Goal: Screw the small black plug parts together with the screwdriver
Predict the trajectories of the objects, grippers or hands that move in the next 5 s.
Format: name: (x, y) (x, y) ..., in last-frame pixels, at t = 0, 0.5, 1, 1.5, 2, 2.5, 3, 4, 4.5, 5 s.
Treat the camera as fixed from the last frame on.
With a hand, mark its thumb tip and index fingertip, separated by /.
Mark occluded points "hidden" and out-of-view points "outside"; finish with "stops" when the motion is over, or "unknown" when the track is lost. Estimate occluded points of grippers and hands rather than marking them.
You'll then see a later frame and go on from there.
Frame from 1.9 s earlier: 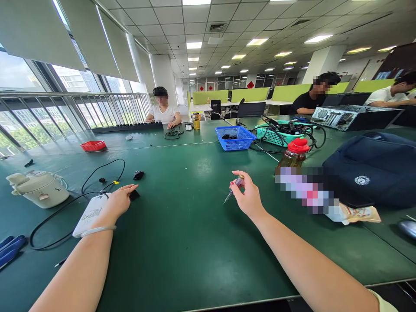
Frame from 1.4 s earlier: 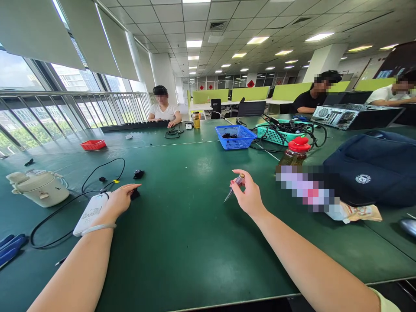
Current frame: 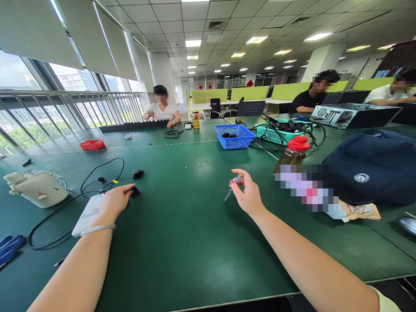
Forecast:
small black plug insert: hidden hidden hidden (122, 182) (121, 182) (117, 185) (122, 189) (127, 190) (127, 192) (127, 195)
left hand: (130, 190)/(133, 185) (128, 189)/(134, 183) (122, 189)/(132, 180) (123, 184)/(128, 179) (119, 181)/(123, 180) (122, 186)/(121, 179) (129, 185)/(128, 185) (134, 187)/(131, 186) (130, 190)/(129, 184) (124, 198)/(119, 199)

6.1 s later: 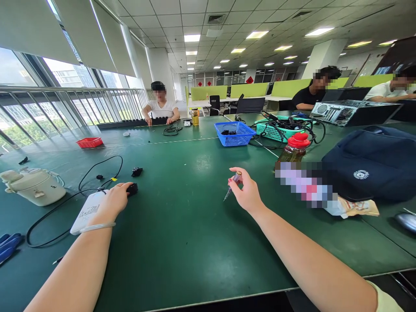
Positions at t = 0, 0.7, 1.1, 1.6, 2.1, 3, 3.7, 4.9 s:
small clear-handled screwdriver: (232, 186) (231, 184) (223, 194) (217, 196) (214, 203) (224, 188) (222, 190) (213, 202)
black plug housing: (132, 189) (134, 185) (204, 192) (208, 193) stops
small black plug insert: (130, 189) (131, 184) (201, 191) hidden hidden (209, 193) (209, 193) hidden
left hand: (126, 192)/(132, 184) (135, 185)/(131, 177) (203, 195)/(205, 178) (210, 196)/(214, 190) (209, 197)/(214, 191) stops
right hand: (230, 179)/(229, 172) (229, 179)/(229, 171) (221, 194)/(218, 195) (219, 197)/(211, 197) (217, 200)/(210, 205) (221, 187)/(222, 188) (221, 191)/(217, 189) (213, 200)/(210, 202)

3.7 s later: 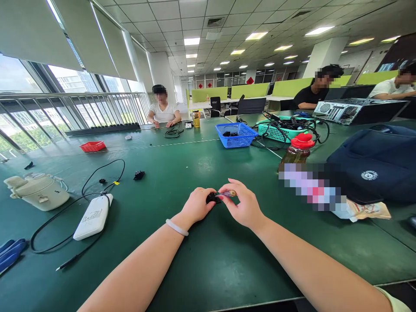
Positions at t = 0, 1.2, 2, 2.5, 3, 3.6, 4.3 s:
small clear-handled screwdriver: (226, 194) (217, 206) (212, 209) (209, 211) (217, 201) (227, 186) (219, 202)
right hand: (224, 194)/(220, 193) (217, 204)/(213, 206) (223, 202)/(204, 198) (207, 221)/(194, 227) (223, 202)/(209, 198) (233, 184)/(230, 179) (223, 201)/(212, 203)

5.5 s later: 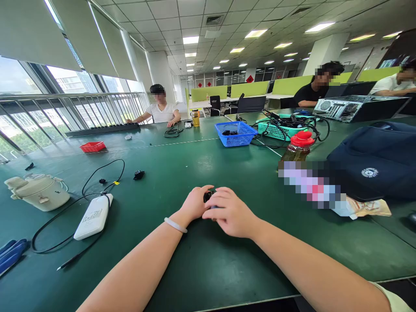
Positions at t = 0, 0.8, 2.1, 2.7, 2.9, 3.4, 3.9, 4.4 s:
small clear-handled screwdriver: hidden (216, 198) (224, 185) (224, 186) (222, 185) (232, 182) (230, 182) (237, 177)
left hand: (213, 203)/(214, 188) (214, 202)/(214, 193) (215, 204)/(218, 187) (215, 205)/(219, 187) (215, 205)/(219, 186) (214, 200)/(217, 185) (196, 192)/(194, 191) (220, 195)/(219, 188)
right hand: (213, 212)/(204, 219) (223, 204)/(212, 210) (225, 183)/(222, 171) (224, 186)/(219, 179) (221, 187)/(217, 179) (238, 179)/(237, 173) (232, 181)/(230, 179) (240, 175)/(240, 173)

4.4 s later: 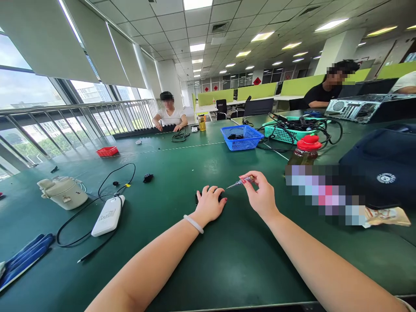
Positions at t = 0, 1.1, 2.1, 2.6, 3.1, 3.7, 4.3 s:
small clear-handled screwdriver: (240, 181) (239, 192) stops
black plug housing: (220, 198) hidden (142, 199) stops
left hand: (225, 199)/(224, 192) (149, 192)/(152, 190) (133, 189)/(134, 189) (138, 189)/(140, 186) (138, 191)/(140, 191) (141, 193)/(140, 192) (141, 194)/(140, 192)
right hand: (244, 180)/(243, 178) (237, 187)/(234, 182) stops

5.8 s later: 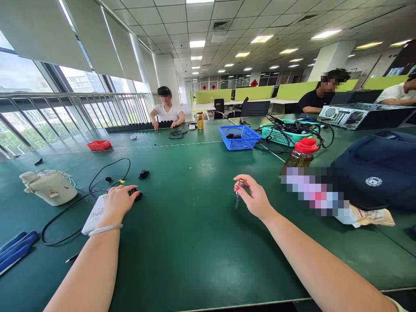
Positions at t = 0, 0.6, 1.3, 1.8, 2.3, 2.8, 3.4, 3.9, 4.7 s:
left hand: (139, 191)/(136, 188) (140, 190)/(137, 187) (139, 191)/(137, 187) (135, 189)/(136, 186) (136, 189)/(137, 186) (132, 187)/(134, 178) (132, 185)/(133, 176) (135, 188)/(136, 182) (137, 191)/(141, 185)
right hand: (236, 187)/(234, 182) (236, 187)/(234, 181) (230, 193)/(226, 190) stops

